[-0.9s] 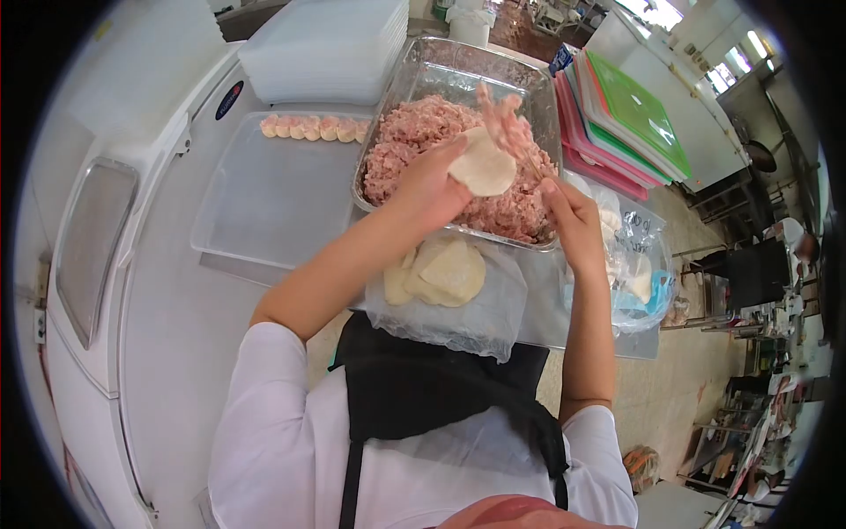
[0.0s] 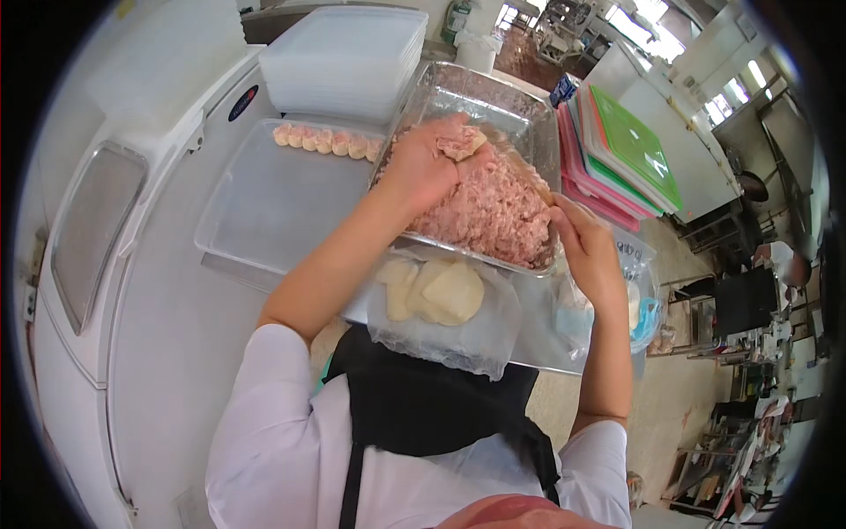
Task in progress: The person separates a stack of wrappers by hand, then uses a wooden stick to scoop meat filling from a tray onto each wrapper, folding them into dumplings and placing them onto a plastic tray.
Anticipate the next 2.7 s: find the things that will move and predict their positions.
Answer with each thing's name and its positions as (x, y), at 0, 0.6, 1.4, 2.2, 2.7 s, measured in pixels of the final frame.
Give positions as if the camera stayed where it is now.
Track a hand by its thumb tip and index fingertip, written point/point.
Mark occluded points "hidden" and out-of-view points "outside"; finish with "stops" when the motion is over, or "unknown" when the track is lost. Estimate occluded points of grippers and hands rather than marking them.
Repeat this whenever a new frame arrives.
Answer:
wooden stick: (524, 176) (510, 187) (504, 206) stops
round dumpling wrapper: (460, 142) (456, 166) (454, 175) (268, 122) (269, 130)
left hand: (445, 116)/(465, 117) (473, 197)/(471, 175) (471, 208)/(473, 172) (276, 130)/(271, 110) (267, 129)/(262, 100)
right hand: (549, 217)/(546, 201) (542, 228)/(538, 209) (550, 236)/(545, 216) (527, 235)/(521, 224) (528, 236)/(523, 228)

